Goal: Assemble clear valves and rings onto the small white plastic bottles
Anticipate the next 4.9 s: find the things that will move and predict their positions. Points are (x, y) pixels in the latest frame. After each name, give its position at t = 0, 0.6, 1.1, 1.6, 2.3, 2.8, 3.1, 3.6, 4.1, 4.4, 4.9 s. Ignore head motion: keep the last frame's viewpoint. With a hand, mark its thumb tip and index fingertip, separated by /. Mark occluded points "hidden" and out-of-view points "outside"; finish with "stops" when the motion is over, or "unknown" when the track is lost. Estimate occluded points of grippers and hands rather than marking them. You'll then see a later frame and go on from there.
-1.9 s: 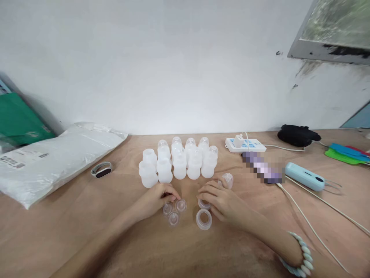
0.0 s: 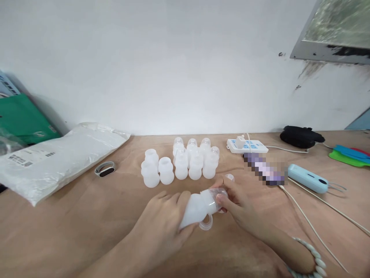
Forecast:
white plastic bottle: (193, 211) (166, 226) (174, 217) (183, 237) (182, 234) (153, 204) (152, 186) (157, 187) (165, 183) (169, 179) (167, 173)
white plastic bottle: (166, 171) (166, 171) (166, 171) (166, 171) (166, 171) (166, 171) (166, 171) (166, 171) (166, 171) (168, 161) (166, 157)
clear domed bottle cap: (217, 199) (249, 161) (239, 184) stops
clear screw ring: (208, 202) (185, 197) (188, 202) (201, 223) (198, 221) (212, 195) (209, 199) (207, 201) stops
clear silicone valve: hidden (192, 186) (197, 193) (209, 220) (206, 217) (220, 195) (217, 197) (213, 201) stops
left hand: (191, 219)/(190, 212) (179, 219)/(182, 223) (188, 228)/(185, 218) (196, 261)/(192, 246) (188, 248)/(187, 240) (148, 193)/(165, 183) (157, 184)/(150, 174) (160, 193)/(149, 185) (165, 194)/(160, 210) (167, 194)/(172, 200) (167, 189)/(175, 188)
right hand: (215, 194)/(214, 197) (245, 160)/(246, 158) (236, 169)/(232, 168) (197, 240)/(198, 223) (198, 230)/(192, 215) (213, 207)/(210, 187) (211, 209)/(206, 190) (209, 210)/(204, 194) stops

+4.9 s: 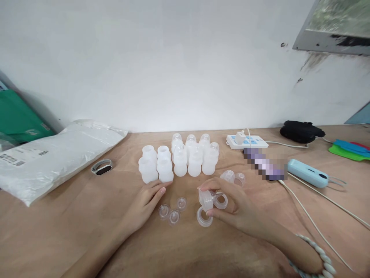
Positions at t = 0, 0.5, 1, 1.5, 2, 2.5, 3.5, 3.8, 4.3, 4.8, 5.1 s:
white plastic bottle: (176, 145) (176, 145) (176, 145) (176, 145) (176, 145) (176, 145) (177, 147) (179, 115) (171, 213) (148, 187) (154, 186)
clear domed bottle cap: (176, 137) (176, 137) (176, 137) (176, 137) (176, 137) (176, 137) (177, 137) (197, 103) (208, 194) (256, 153) (240, 175)
clear screw ring: (205, 199) (202, 203) (198, 209) (209, 219) (210, 187) (211, 198) stops
clear screw ring: hidden hidden hidden hidden hidden hidden hidden hidden (199, 197) (172, 176) (176, 175)
clear silicone valve: (212, 198) (209, 201) (206, 209) (204, 216) (170, 193) (169, 200) stops
left hand: (165, 186)/(174, 185) (169, 190)/(176, 187) (204, 206)/(207, 221) (210, 214)/(206, 225) (167, 188)/(166, 198) (160, 192)/(167, 195) (158, 190)/(165, 190) (160, 190)/(166, 189) (174, 222)/(166, 200) (148, 189)/(150, 189) (155, 189)/(156, 186)
right hand: (207, 208)/(203, 194) (202, 213)/(198, 199) (204, 218)/(200, 214) (213, 232)/(205, 208) (214, 193)/(202, 181) (215, 201)/(204, 196) (170, 134)/(173, 129) (190, 108)/(192, 109) (201, 188)/(199, 198) (251, 158)/(251, 146) (241, 174)/(239, 169)

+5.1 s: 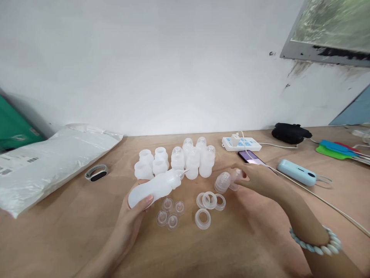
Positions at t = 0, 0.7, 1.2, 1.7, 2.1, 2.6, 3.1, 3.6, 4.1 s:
white plastic bottle: (152, 191) (173, 222) (170, 216) (169, 212) (170, 214) (143, 182) (127, 176) (148, 126) (174, 141)
clear screw ring: (174, 178) (201, 212) (198, 213) (195, 204) (197, 207) (208, 185) stops
clear silicone valve: (182, 174) (210, 209) (206, 216) (204, 203) (205, 206) (216, 186) stops
left hand: (153, 194)/(154, 191) (181, 233)/(177, 213) (175, 222)/(170, 221) (177, 216)/(170, 214) (178, 220)/(170, 215) (145, 185)/(150, 185) (123, 178)/(134, 171) (157, 131)/(149, 120) (176, 146)/(176, 140)
right hand: (237, 175)/(235, 171) (193, 217)/(193, 209) (196, 232)/(190, 208) (192, 220)/(190, 192) (196, 207)/(191, 199) (207, 192)/(206, 177) stops

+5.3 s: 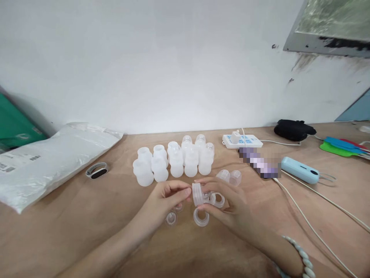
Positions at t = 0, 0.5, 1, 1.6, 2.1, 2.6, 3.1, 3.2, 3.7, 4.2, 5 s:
white plastic bottle: (176, 165) (176, 165) (176, 165) (176, 165) (176, 165) (176, 165) (176, 165) (176, 165) (175, 160) (191, 203) (182, 249)
clear domed bottle cap: (176, 153) (176, 153) (176, 153) (176, 153) (176, 153) (176, 153) (176, 153) (176, 153) (174, 154) (216, 194) (218, 200)
clear screw ring: (198, 194) (195, 209) (200, 217) (215, 214) (217, 221) stops
clear screw ring: hidden hidden hidden hidden hidden hidden hidden hidden hidden (204, 197) (207, 212)
clear silicone valve: (207, 196) (205, 207) (206, 211) (169, 192) (174, 207) (171, 199) (176, 196) stops
left hand: (195, 190)/(195, 198) (202, 206)/(198, 215) (202, 213)/(191, 231) (171, 189)/(167, 198) (171, 199)/(169, 211) (163, 191)/(167, 198) (167, 175)/(172, 177) (170, 162)/(173, 158) (180, 162)/(175, 150) (184, 208)/(193, 199) (198, 264)/(211, 248)
right hand: (200, 206)/(200, 195) (195, 219)/(192, 201) (199, 238)/(194, 208) (220, 219)/(212, 209) (222, 215)/(209, 213) (219, 220)/(205, 212) (214, 212)/(211, 210) (208, 209)/(212, 209) (204, 201)/(211, 206) (205, 202)/(211, 193) (213, 191)/(215, 195)

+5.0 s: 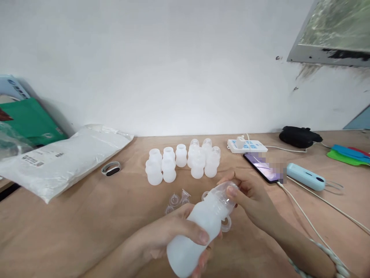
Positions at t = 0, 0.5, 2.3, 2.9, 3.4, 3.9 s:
white plastic bottle: (194, 238) (185, 252) hidden (184, 189) (184, 160) (184, 165)
clear domed bottle cap: (227, 195) (277, 145) (243, 173) stops
clear screw ring: (216, 206) (197, 235) (205, 206) (219, 183) (217, 185) (217, 188)
clear silicone valve: hidden (205, 230) (214, 202) (228, 186) stops
left hand: (210, 248)/(220, 238) outside/(198, 237) unknown
right hand: (222, 187)/(223, 192) (264, 146)/(261, 159) (208, 216)/(199, 195) (218, 191)/(215, 177) (215, 193)/(212, 181) (214, 197)/(212, 184)

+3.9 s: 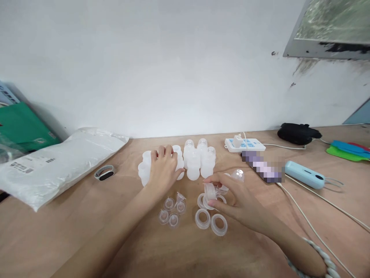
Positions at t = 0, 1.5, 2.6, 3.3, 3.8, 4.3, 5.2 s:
white plastic bottle: (194, 168) (194, 168) (194, 168) (192, 169) (177, 209) (166, 237) (183, 224)
clear domed bottle cap: (195, 154) (195, 154) (195, 154) (193, 153) (206, 188) (260, 159) (244, 180)
clear screw ring: (210, 192) (251, 158) (211, 216) (210, 215) (210, 215) (210, 215) hidden
clear silicone valve: (220, 191) (167, 202) (173, 209) (172, 209) hidden hidden hidden
left hand: (181, 167)/(177, 158) (167, 201)/(163, 214) (169, 204)/(168, 211) (164, 199)/(165, 206) (176, 222)/(174, 196) (152, 227)/(179, 235) (182, 242)/(184, 211)
right hand: (208, 201)/(205, 187) (248, 167)/(252, 148) (218, 224)/(205, 213) (195, 158)/(195, 153) (205, 185)/(207, 183) (258, 153)/(253, 160) (212, 208)/(209, 197)

